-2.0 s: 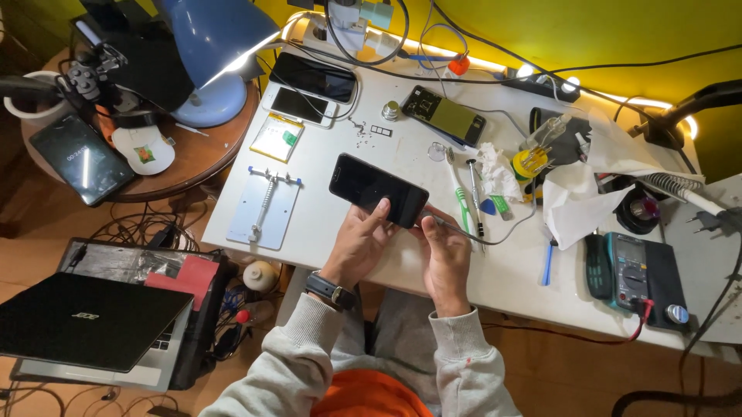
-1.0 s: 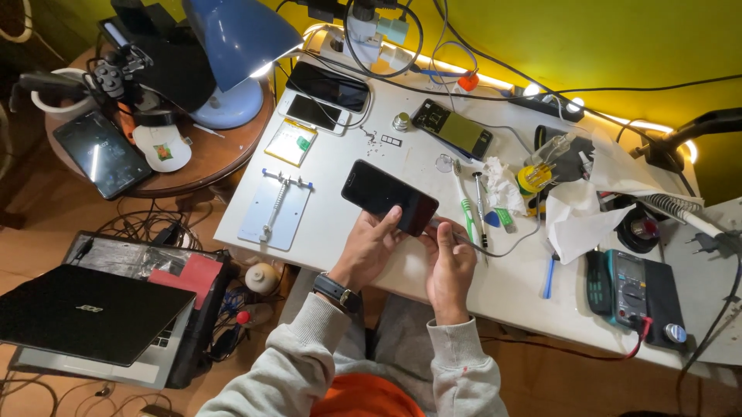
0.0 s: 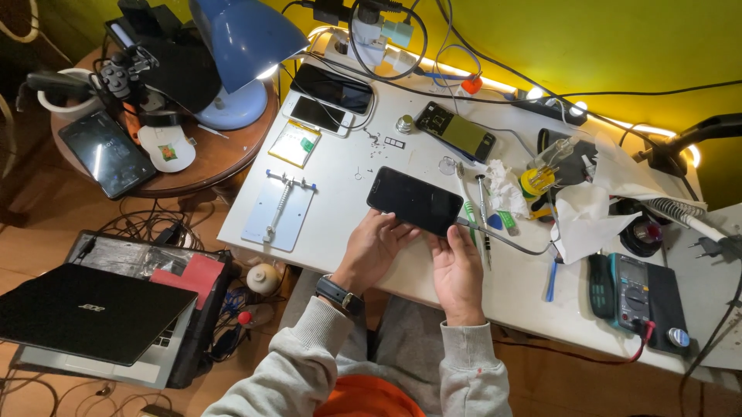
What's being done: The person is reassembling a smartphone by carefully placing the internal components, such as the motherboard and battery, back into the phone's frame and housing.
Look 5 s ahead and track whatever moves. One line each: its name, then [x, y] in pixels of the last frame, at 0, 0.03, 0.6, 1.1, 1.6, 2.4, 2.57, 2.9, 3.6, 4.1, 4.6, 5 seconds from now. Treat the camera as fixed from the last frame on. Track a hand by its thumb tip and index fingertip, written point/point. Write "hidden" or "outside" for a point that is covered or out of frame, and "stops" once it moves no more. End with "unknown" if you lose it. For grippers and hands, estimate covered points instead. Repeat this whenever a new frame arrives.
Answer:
silver smartphone with black screen: [414, 200] [414, 201] [413, 200] [414, 201] [413, 199] [412, 200] [413, 199] [413, 199] [402, 188] [404, 186] [405, 206] [408, 209]
metal tweezers: hidden hidden hidden hidden hidden hidden hidden hidden [457, 233] [439, 240] [493, 239] [496, 203]
left hand: [393, 216]/[396, 198] [393, 216]/[395, 197] [393, 215]/[393, 194] [393, 218]/[392, 196] [394, 218]/[389, 193] [396, 213]/[389, 190] [396, 212]/[388, 190] [396, 212]/[387, 188] [396, 194]/[387, 176] [399, 193]/[391, 185] [399, 208]/[395, 197] [402, 216]/[396, 209]
right hand: [454, 223]/[449, 215] [454, 223]/[449, 216] [448, 233]/[450, 218] [448, 239]/[450, 224] [447, 238]/[448, 224] [447, 236]/[450, 224] [447, 235]/[450, 226] [446, 234]/[446, 222] [474, 265]/[464, 267] [460, 255]/[449, 239] [471, 253]/[478, 239] [469, 208]/[485, 199]

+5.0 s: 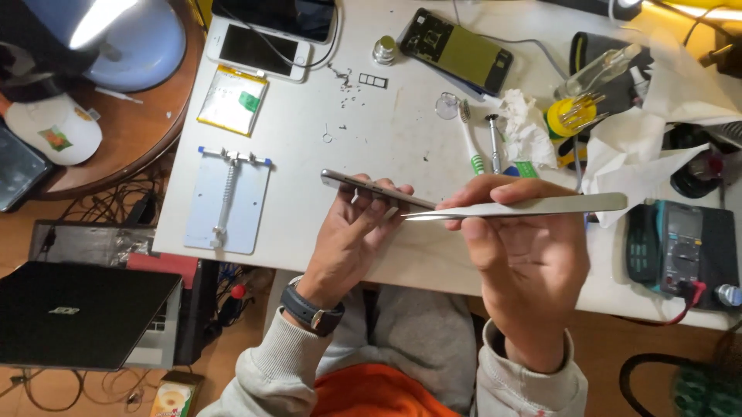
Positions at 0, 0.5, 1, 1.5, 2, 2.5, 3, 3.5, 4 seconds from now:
metal tweezers: [518, 208] [491, 188] [480, 190] [469, 198] [465, 202] [465, 196] [467, 200] [468, 212] [467, 215]
right hand: [474, 217]/[499, 201] [438, 205]/[462, 184] [430, 204]/[459, 187] [420, 208]/[443, 193] [414, 209]/[433, 191] [425, 204]/[447, 191] [421, 204]/[443, 196] [414, 211]/[435, 201] [414, 212]/[432, 202]

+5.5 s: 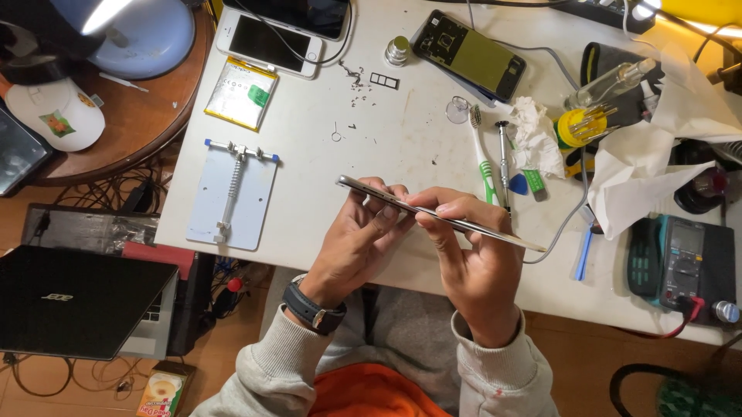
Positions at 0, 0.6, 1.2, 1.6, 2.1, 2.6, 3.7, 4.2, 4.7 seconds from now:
metal tweezers: [480, 229] [480, 231] [481, 232] [481, 233] [483, 234] [482, 235] [483, 236] [482, 238] [558, 231]
right hand: [426, 223]/[445, 214] [426, 221]/[441, 215] [426, 223]/[444, 215] [427, 224]/[445, 216] [428, 224]/[446, 215] [426, 223]/[445, 217] [425, 224]/[444, 218] [427, 225]/[443, 219] [488, 219]/[512, 206]

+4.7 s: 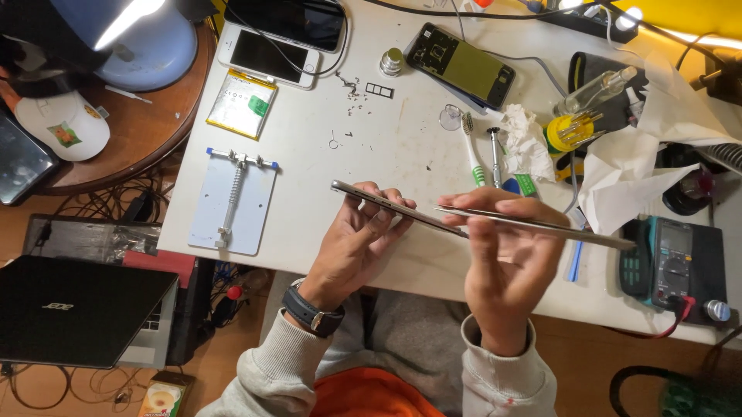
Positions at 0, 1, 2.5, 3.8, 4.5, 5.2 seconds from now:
silver smartphone with black screen: [400, 210] [386, 196] [399, 192] [391, 198] [392, 198] [363, 209]
metal tweezers: [537, 227] [449, 240] [442, 227] stops
grey charging cable: [574, 199] [574, 199] [602, 309] [619, 314] [639, 263] [648, 275]
left hand: [385, 214]/[379, 199] [376, 210]/[370, 177] [389, 201]/[379, 172] [381, 208]/[367, 171] [382, 210]/[368, 171] [365, 193]/[386, 175]
right hand: [478, 220]/[501, 208] [454, 267]/[460, 247] [471, 226]/[471, 227] [494, 220]/[493, 218] [486, 226]/[498, 191] [491, 226]/[497, 188]

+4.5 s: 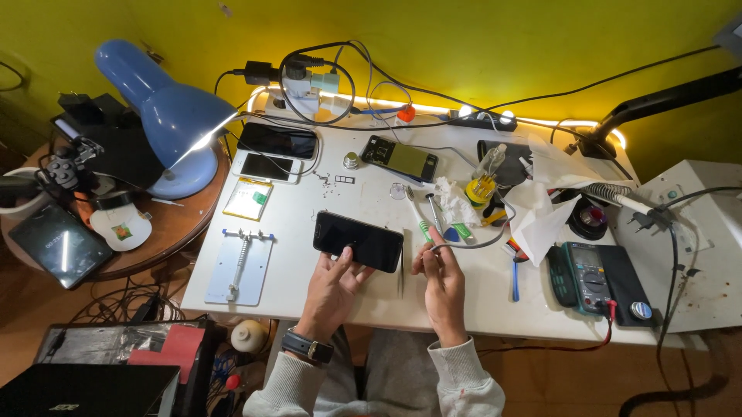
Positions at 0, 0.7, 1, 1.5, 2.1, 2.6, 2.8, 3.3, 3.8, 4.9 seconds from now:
silver smartphone with black screen: [358, 242] [338, 252] [342, 258] [354, 262] [355, 256] [358, 256] [357, 255] [357, 255] [357, 259] [529, 133]
grey charging cable: [499, 237] [501, 240] [493, 256] [476, 241] [470, 236] [481, 241] [483, 242] [483, 252] [516, 177] [563, 147]
left hand: [350, 248]/[341, 227] [337, 237]/[353, 228] [323, 239]/[361, 233] [320, 237]/[366, 228] [323, 234]/[370, 225] [328, 232]/[362, 220] [327, 230]/[366, 220] [334, 240]/[362, 221] [333, 248]/[362, 225] [524, 100]/[551, 105]
right hand: [431, 254]/[436, 229] [430, 250]/[433, 227] [432, 251]/[437, 231] [417, 252]/[413, 232] [409, 253]/[401, 242] [421, 249]/[415, 238] [422, 248]/[417, 239] [420, 246]/[416, 238] [495, 200]/[502, 170] [525, 186]/[529, 192]

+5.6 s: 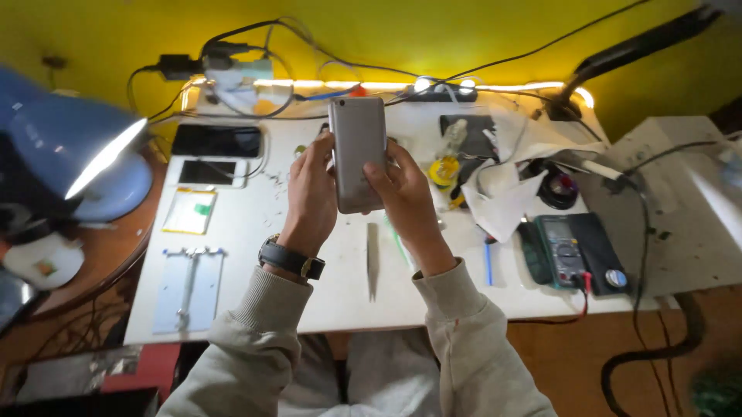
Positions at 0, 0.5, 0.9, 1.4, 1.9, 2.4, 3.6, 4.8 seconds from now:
silver smartphone with black screen: [358, 154] [302, 216] [323, 227] [319, 233] [315, 231] [312, 233] [313, 238] [217, 130]
grey charging cable: [509, 133] [486, 151] [486, 151] [486, 151] [486, 151] [486, 151] [486, 151] hidden
left hand: [331, 134]/[351, 129] [293, 226]/[292, 201] [300, 232]/[296, 205] [296, 233]/[295, 208] [294, 232]/[294, 207] [290, 232]/[289, 207] [286, 231]/[298, 219] [189, 134]/[186, 156]
right hand: [366, 163]/[376, 141] [288, 244]/[301, 209] [333, 233]/[329, 218] [340, 242]/[333, 222] [331, 242]/[327, 216] [319, 252]/[320, 223] [327, 236]/[321, 228] [237, 131]/[262, 125]

